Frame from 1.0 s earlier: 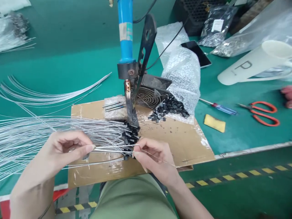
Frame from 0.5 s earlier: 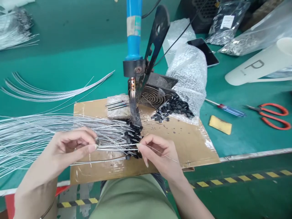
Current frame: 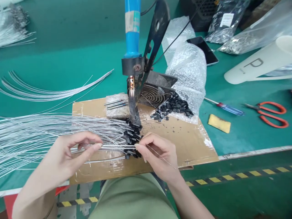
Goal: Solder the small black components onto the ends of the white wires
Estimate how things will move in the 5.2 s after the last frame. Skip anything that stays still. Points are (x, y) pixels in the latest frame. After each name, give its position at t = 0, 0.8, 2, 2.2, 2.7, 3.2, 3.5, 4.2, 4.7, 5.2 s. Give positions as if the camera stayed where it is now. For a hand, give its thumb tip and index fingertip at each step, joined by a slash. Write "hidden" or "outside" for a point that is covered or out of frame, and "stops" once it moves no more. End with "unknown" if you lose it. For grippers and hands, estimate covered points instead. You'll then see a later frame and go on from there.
thin silver solder wire: (159, 155) (163, 141) (158, 146) (158, 146) (159, 143) (158, 146) (158, 146) (159, 149) (158, 146) (158, 146)
pair of white wires: (64, 146) (77, 140) (80, 138) stops
left hand: (101, 146)/(101, 147) (129, 141)/(127, 148) (130, 140)/(130, 148) (130, 140)/(130, 148) (130, 141)/(129, 149) (128, 139)/(129, 145) (128, 140)/(129, 145) (131, 137)/(132, 144) (131, 137)/(131, 144) (129, 136)/(130, 142)
right hand: (135, 145)/(140, 154) (163, 127)/(143, 136) (136, 139)/(133, 140) (136, 139)/(134, 141) (138, 140)/(135, 143) (138, 138)/(135, 140) (138, 137)/(136, 140) (138, 140)/(135, 138) stops

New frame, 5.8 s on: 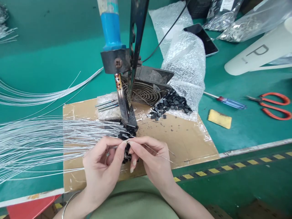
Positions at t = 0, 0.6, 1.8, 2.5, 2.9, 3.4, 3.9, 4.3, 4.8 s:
thin silver solder wire: (154, 151) (154, 148) (195, 143) (195, 142) (170, 148) (159, 150) (160, 154) (154, 151) (158, 152)
pair of white wires: (66, 148) (66, 149) (66, 148) (66, 147) (67, 147) (67, 147) (66, 147) (66, 145) (67, 138)
small black component: hidden hidden (165, 116) (167, 122) (140, 137) (130, 142) (130, 142) (127, 137) (127, 130)
left hand: (123, 144)/(124, 148) (123, 148)/(126, 151) (123, 141)/(123, 141) (121, 141)/(121, 144) (120, 141)/(122, 145) (125, 143)/(127, 146) (125, 143)/(128, 147) (125, 139)/(125, 142) (124, 132)/(124, 135)
right hand: (131, 144)/(129, 144) (132, 144)/(131, 149) (167, 121)/(166, 117) (167, 121)/(172, 122) (142, 134)/(140, 134) (132, 138)/(130, 137) (139, 136)/(127, 138) (147, 141)/(142, 143) (139, 141)/(145, 150)

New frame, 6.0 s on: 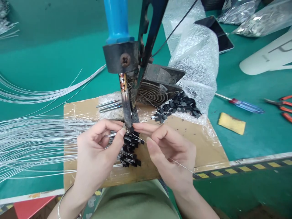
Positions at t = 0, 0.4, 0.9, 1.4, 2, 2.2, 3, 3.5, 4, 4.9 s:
thin silver solder wire: (162, 153) (161, 154) (161, 155) (161, 155) (160, 156) (160, 155) (159, 159) (158, 160) stops
right hand: (143, 138)/(150, 152) (141, 140)/(149, 152) (141, 140)/(148, 151) (140, 140)/(147, 151) (141, 140)/(146, 150) (141, 140)/(146, 150) (139, 142)/(144, 152) (137, 143)/(141, 151) (137, 143)/(140, 150) (136, 142)/(138, 149)

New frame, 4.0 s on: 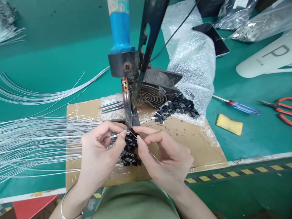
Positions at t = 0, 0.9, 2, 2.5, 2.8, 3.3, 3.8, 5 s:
thin silver solder wire: (156, 158) (156, 158) (201, 153) (202, 147) (202, 147) (200, 148) (201, 150) (160, 181)
pair of white wires: hidden hidden hidden hidden (46, 105) (46, 111) (10, 128) (55, 157)
left hand: (126, 133)/(126, 136) (126, 134)/(127, 138) (104, 133)/(105, 130) (78, 84)/(77, 87) (82, 81)/(81, 85) (86, 89)/(88, 91) (75, 100)/(71, 102) (113, 170)/(115, 170)
right hand: (137, 142)/(141, 149) (137, 141)/(139, 147) (178, 128)/(180, 136) (179, 123)/(183, 132) (177, 124)/(182, 131) (176, 125)/(179, 131) (176, 126)/(181, 133) (132, 168)/(136, 180)

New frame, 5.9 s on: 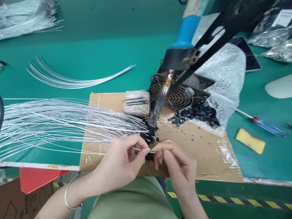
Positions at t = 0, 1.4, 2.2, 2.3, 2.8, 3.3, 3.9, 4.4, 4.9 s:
thin silver solder wire: (172, 156) (177, 158) (176, 153) (176, 153) (177, 150) (175, 151) (177, 152) (177, 152) (177, 150)
pair of white wires: (87, 131) (93, 131) (97, 130) stops
left hand: (146, 150)/(147, 158) (143, 142)/(141, 149) (144, 143)/(141, 150) (144, 143)/(142, 151) (145, 143)/(142, 151) (142, 140)/(143, 146) (143, 138)/(142, 142) (141, 140)/(142, 144) (142, 143)/(143, 147)
right hand: (164, 148)/(153, 153) (154, 144)/(147, 143) (152, 144)/(150, 144) (153, 144)/(151, 145) (155, 144)/(152, 145) (156, 141)/(152, 142) (154, 142)/(150, 140) (153, 142)/(151, 142) (156, 143)/(153, 147)

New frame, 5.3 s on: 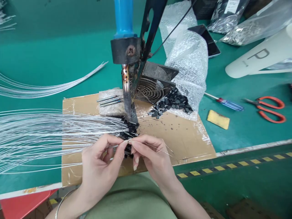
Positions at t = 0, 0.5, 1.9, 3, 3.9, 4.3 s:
thin silver solder wire: (152, 147) (153, 147) (180, 146) (181, 153) (162, 148) (162, 150)
small black component: hidden hidden (154, 125) (160, 127) (132, 141) (132, 141)
left hand: (121, 143)/(123, 148) (122, 141)/(123, 145) (123, 140)/(123, 143) (123, 139)/(124, 143) (127, 143)/(129, 148) (128, 141)/(129, 145)
right hand: (133, 143)/(130, 145) (135, 140)/(130, 141) (155, 127)/(154, 126) (164, 128)/(160, 129) (134, 136)/(134, 139) (139, 133)/(134, 137)

